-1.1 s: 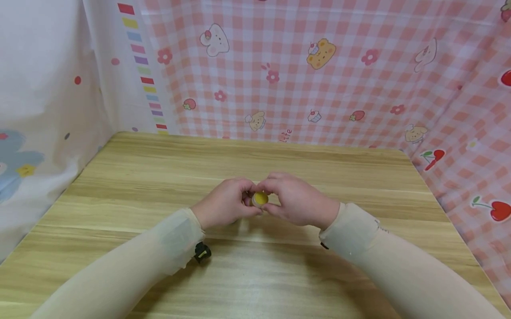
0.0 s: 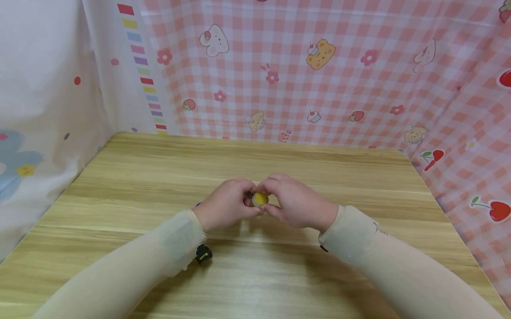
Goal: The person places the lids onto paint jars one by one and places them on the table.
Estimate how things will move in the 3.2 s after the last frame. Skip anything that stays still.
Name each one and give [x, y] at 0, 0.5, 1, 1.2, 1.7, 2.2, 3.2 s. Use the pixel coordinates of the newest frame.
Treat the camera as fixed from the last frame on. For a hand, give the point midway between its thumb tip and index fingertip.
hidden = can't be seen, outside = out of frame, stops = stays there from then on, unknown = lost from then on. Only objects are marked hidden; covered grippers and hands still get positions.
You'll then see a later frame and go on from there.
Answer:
small yellow paint jar with lid: [260, 199] [247, 190] [223, 180] [216, 180] [206, 182] [207, 189] [208, 190]
left hand: [260, 204] [250, 194] [228, 184] [221, 183] [212, 186] [212, 189] [212, 190]
right hand: [258, 200] [263, 190] [281, 181] [289, 176] [308, 168] [315, 166] unknown

